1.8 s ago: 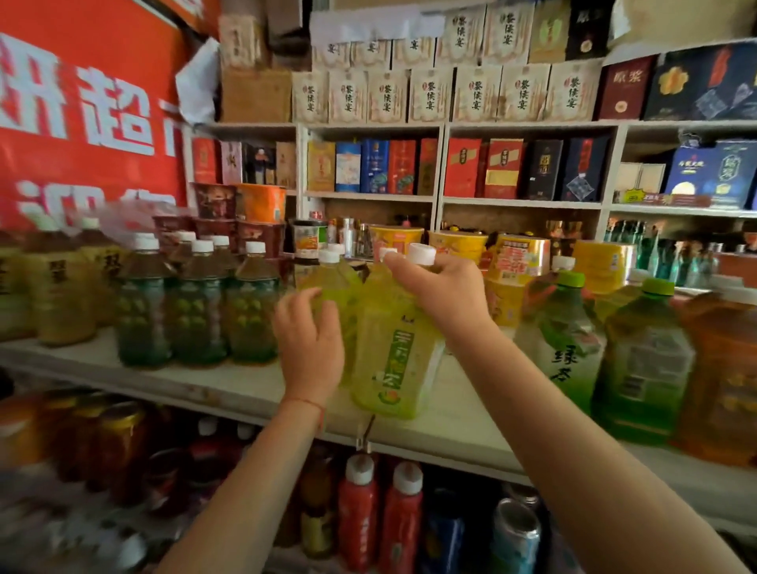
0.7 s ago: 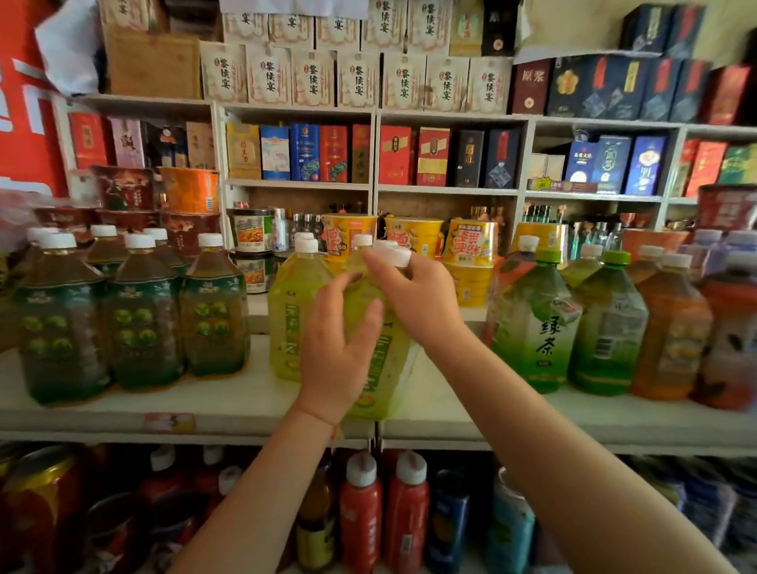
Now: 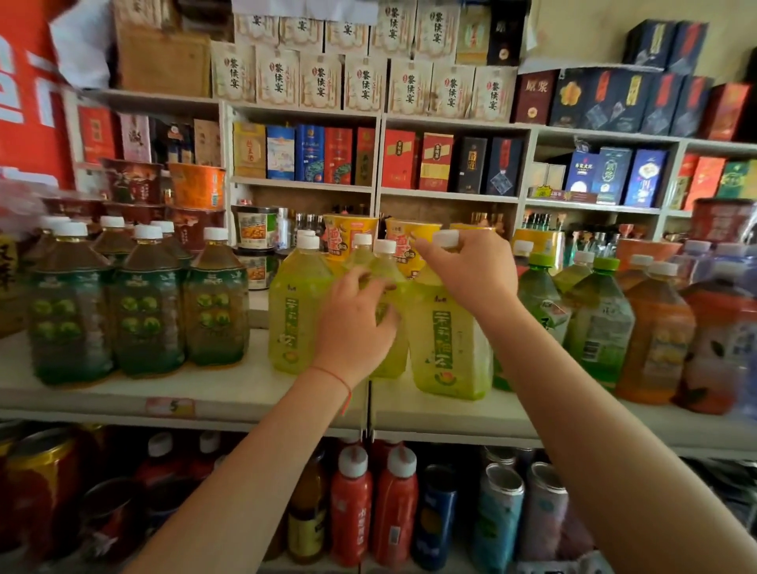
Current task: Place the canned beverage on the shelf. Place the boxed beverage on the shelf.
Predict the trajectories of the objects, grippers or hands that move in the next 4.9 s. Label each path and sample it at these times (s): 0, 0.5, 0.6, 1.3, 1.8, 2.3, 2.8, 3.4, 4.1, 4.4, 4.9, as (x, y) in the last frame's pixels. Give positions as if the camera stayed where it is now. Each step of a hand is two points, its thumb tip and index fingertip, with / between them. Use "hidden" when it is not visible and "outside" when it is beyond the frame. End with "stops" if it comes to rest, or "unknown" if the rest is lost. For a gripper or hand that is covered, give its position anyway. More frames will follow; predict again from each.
yellow-green jasmine tea bottle with white cap: (450, 325) (437, 314) (431, 312) (428, 292) stops
yellow-green jasmine tea bottle with white cap: (572, 279) (572, 279) (572, 279) (572, 279) (572, 279) (572, 279) (572, 279) (572, 279) (572, 279) (599, 321) (647, 339)
green tea bottle with green cap: (535, 317) (535, 317) (535, 317) (535, 317) (547, 328) (544, 331) (532, 329) (496, 323) (517, 322) stops
orange drink bottle with white cap: (653, 336) (653, 336) (653, 336) (653, 336) (653, 336) (666, 342) (640, 336) (593, 329) (629, 329) stops
left hand: (398, 302)/(396, 283) (415, 304)/(407, 273) (416, 304)/(406, 274) (553, 290)/(532, 265) (577, 278)/(526, 271) (564, 270)/(531, 279) (536, 265)/(520, 284) (532, 264)/(505, 243) (602, 287)/(590, 253) (597, 289)/(587, 254) (614, 302)/(589, 258)
right hand: (419, 233)/(443, 268) (427, 240)/(437, 256) (419, 240)/(429, 255) (618, 244)/(612, 234) (655, 261)/(646, 257) (635, 266)/(636, 267) (600, 260)/(603, 260) (550, 248)/(551, 256) (564, 270)/(569, 266) (600, 265)/(603, 255) (634, 287)/(631, 304)

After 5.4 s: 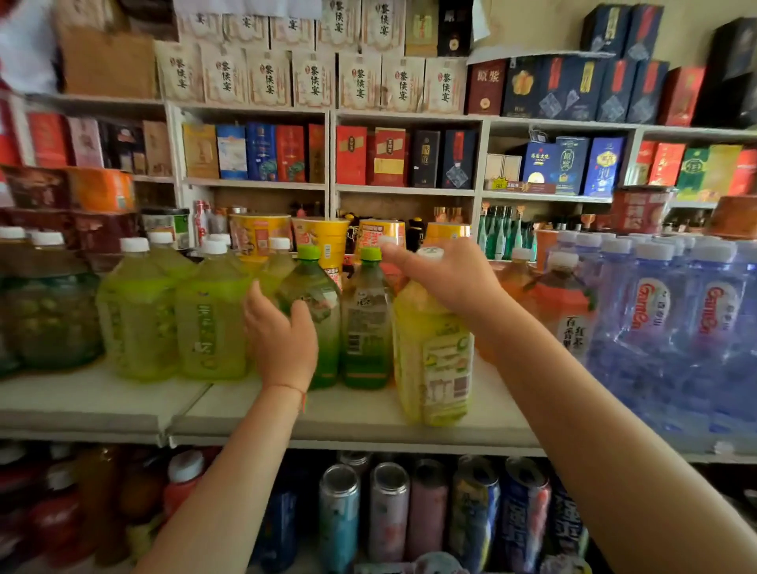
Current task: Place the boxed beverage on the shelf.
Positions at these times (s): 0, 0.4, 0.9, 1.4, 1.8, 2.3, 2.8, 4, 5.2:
yellow-green jasmine tea bottle with white cap: (433, 343) (326, 336) (215, 327) (154, 332) (147, 339) stops
green tea bottle with green cap: (310, 320) (310, 320) (310, 320) (310, 320) (310, 320) (310, 320) (314, 333) (310, 340) (316, 332)
green tea bottle with green cap: (368, 321) (368, 321) (368, 321) (368, 321) (368, 321) (368, 321) (383, 327) (348, 285) (348, 285)
pink passion fruit tea bottle: (386, 269) (386, 269) (386, 269) (386, 269) (386, 269) (386, 269) hidden (383, 307) (410, 343)
left hand: (297, 298)/(263, 278) (300, 302)/(297, 294) (249, 325)/(186, 261) (176, 321)/(96, 284) (245, 312)/(253, 285) (364, 285)/(327, 256) (336, 256)/(320, 287) (321, 263)/(306, 293) (424, 306)/(388, 263)
right hand: (381, 243)/(412, 278) (304, 206)/(313, 250) (155, 215)/(190, 260) (93, 276)/(128, 247) (265, 244)/(272, 233) (386, 250)/(404, 254) (362, 265)/(362, 271) (363, 251)/(381, 218) (402, 244)/(411, 260)

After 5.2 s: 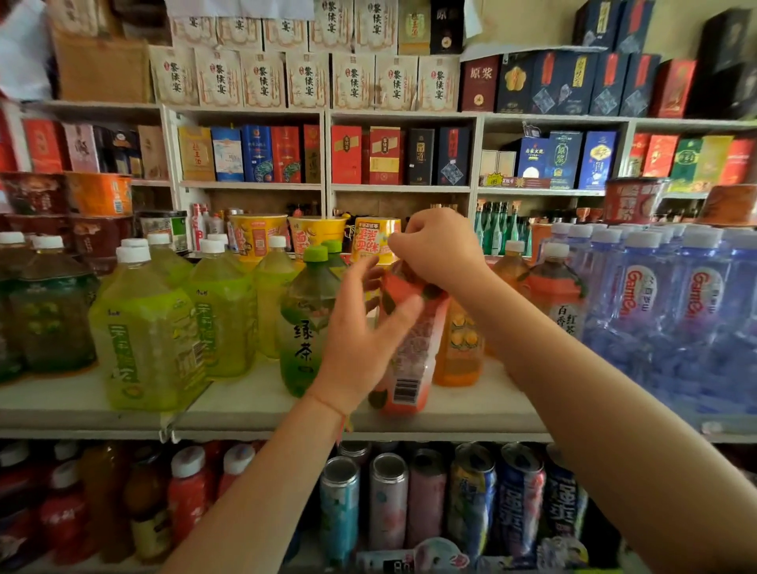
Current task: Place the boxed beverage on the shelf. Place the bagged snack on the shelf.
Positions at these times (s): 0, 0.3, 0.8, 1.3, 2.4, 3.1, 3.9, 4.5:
orange drink bottle with white cap: (459, 331) (459, 331) (449, 323) (379, 319) (379, 319) (379, 319) (396, 327) (400, 329)
orange drink bottle with white cap: (510, 275) (510, 275) (510, 275) (510, 275) (510, 275) (502, 312) (496, 305) (486, 311)
pink passion fruit tea bottle: (408, 335) (437, 335) (411, 317) (469, 324) (475, 311) (456, 302) stops
left hand: (420, 297)/(385, 257) (465, 339)/(430, 291) (433, 307)/(402, 284) (493, 312)/(459, 292) (464, 314)/(483, 261) (448, 292)/(445, 279) (416, 287)/(402, 274) (426, 274)/(396, 235)
right hand: (398, 239)/(408, 254) (430, 211)/(452, 238) (432, 268)/(445, 267) (481, 257)/(460, 277) (468, 314)/(471, 304) (496, 280)/(501, 266) (494, 253)/(502, 248) (464, 263)/(473, 249)

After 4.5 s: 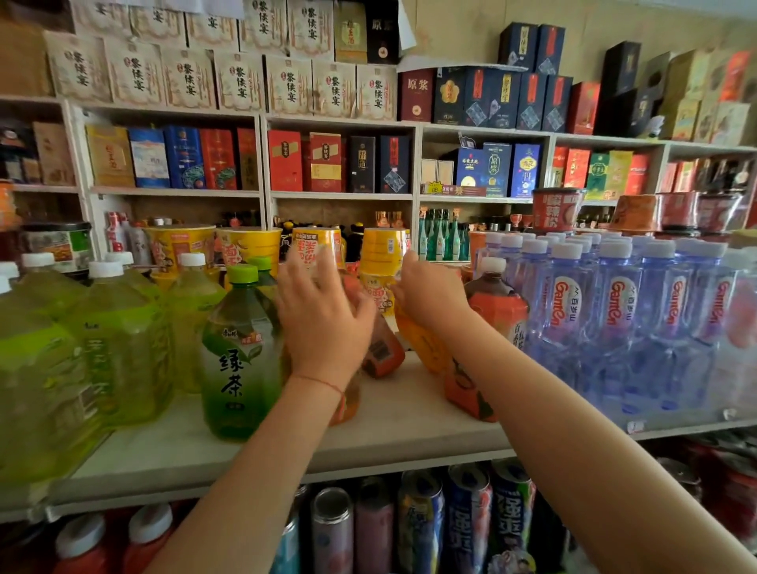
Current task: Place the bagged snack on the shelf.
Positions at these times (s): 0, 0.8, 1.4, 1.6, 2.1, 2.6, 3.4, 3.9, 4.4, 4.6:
orange drink bottle with white cap: (335, 353) (328, 348) (340, 341) (341, 341) (380, 341) (383, 336) (383, 336) (383, 336) (380, 341) (380, 341)
orange drink bottle with white cap: (426, 325) (418, 329) (407, 341) (407, 343) (431, 339) (421, 323) (421, 323) (421, 323) (421, 323) (427, 330)
pink passion fruit tea bottle: (373, 334) (373, 334) (373, 334) (373, 334) (373, 334) (306, 355) (326, 337) (337, 327) (334, 297) (334, 297)
left hand: (361, 292)/(326, 250) (359, 302)/(340, 250) (371, 297)/(327, 263) (370, 300)/(326, 277) (368, 286)/(355, 288) (275, 301)/(245, 259) (270, 308)/(244, 261) (274, 308)/(249, 262) (349, 340)/(345, 310) (409, 330)/(359, 281)
right hand: (402, 276)/(411, 262) (397, 270)/(413, 274) (397, 269)/(415, 276) (399, 266)/(412, 274) (403, 263)/(413, 260) (311, 336)/(312, 321) (308, 358)/(303, 308) (320, 295)/(327, 236) (352, 227)/(357, 219) (424, 259)/(435, 258)

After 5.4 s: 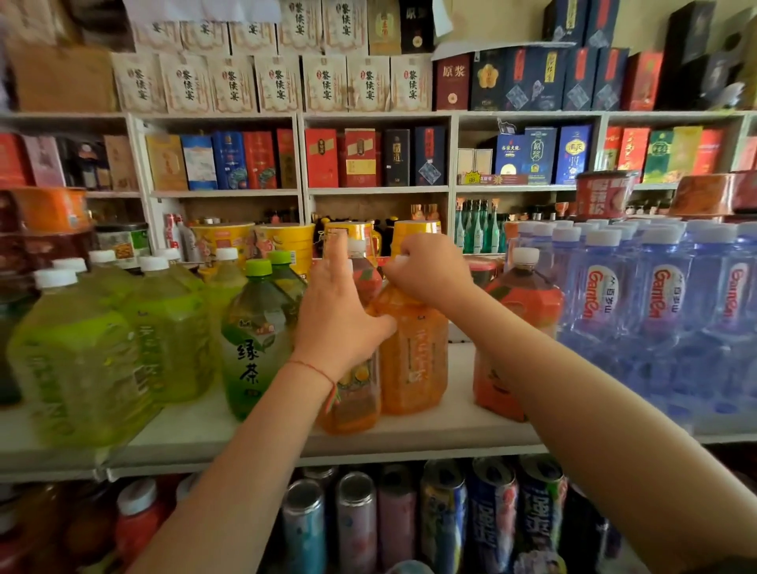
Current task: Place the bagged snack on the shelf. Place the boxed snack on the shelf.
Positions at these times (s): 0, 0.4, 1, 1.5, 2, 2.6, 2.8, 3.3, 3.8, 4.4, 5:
orange drink bottle with white cap: (351, 357) (339, 343) (339, 343) (339, 343) (339, 343) (339, 343) (339, 343) (339, 343) (346, 352) (398, 346) (478, 336)
orange drink bottle with white cap: (410, 343) (414, 349) (414, 349) (423, 343) (473, 339) (507, 343) (499, 340) (477, 319) (478, 298) stops
pink passion fruit tea bottle: (518, 337) (516, 338) (480, 314) (491, 314) (476, 314) (460, 313) (441, 322) (437, 332) (422, 332) (405, 327) (389, 321)
left hand: (397, 315)/(343, 223) (455, 284)/(434, 236) (442, 278)/(422, 248) (444, 255)/(424, 266) (455, 280)/(452, 274) (483, 282)/(449, 256) (463, 292)/(423, 257) (427, 307)/(422, 270) (371, 264)/(356, 282) (395, 231)/(400, 252) (489, 252)/(475, 263)
right hand: (398, 264)/(411, 270) (495, 223)/(510, 225) (465, 236)/(474, 241) (476, 266)/(463, 268) (484, 261)/(495, 270) (509, 263)/(514, 251) (503, 258)/(503, 252) (473, 253)/(475, 239) (396, 364)/(441, 329) (438, 321)/(432, 348) (458, 352)/(497, 296)

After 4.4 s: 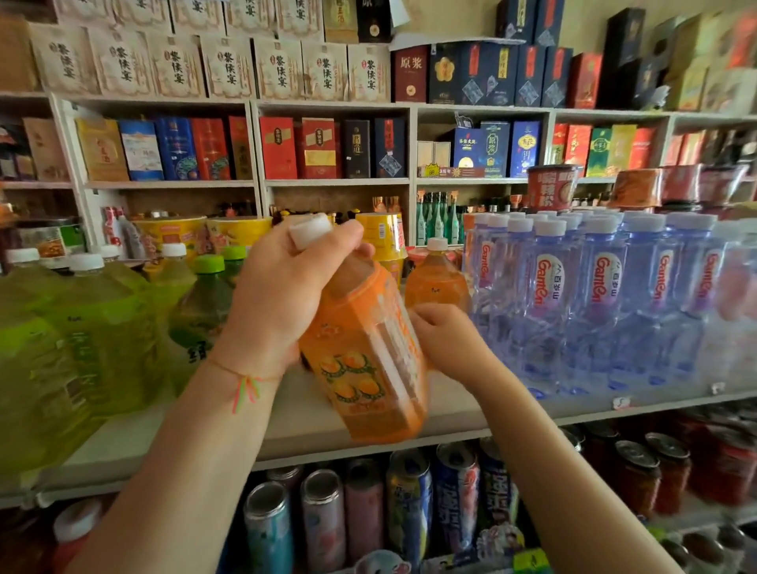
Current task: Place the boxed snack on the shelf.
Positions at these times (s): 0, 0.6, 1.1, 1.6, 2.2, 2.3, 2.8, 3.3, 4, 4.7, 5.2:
orange drink bottle with white cap: (361, 341) (441, 327) (452, 329) (468, 329) (468, 329) (468, 329) (465, 326) (425, 328) (416, 327) (398, 342) (400, 342)
pink passion fruit tea bottle: (370, 321) (352, 316) (352, 316) (356, 325) (339, 329) (337, 329) (325, 327) stops
left hand: (355, 224)/(360, 246) (449, 244)/(436, 255) (420, 280)/(460, 301) (381, 278)/(337, 250) (347, 314)/(325, 272) (339, 315)/(319, 267) (421, 310)/(417, 285) (402, 286)/(420, 302) (391, 294)/(434, 307) (434, 281)/(410, 236) (429, 284)/(417, 249)
right hand: (402, 314)/(397, 341) (422, 343)/(458, 287) (442, 330)/(495, 269) (397, 317)/(398, 279) (311, 354)/(361, 303) (312, 351)/(357, 313) (451, 315)/(494, 275) (455, 304)/(439, 319) (476, 290)/(451, 307) (439, 318)/(427, 322) (407, 297)/(434, 281)

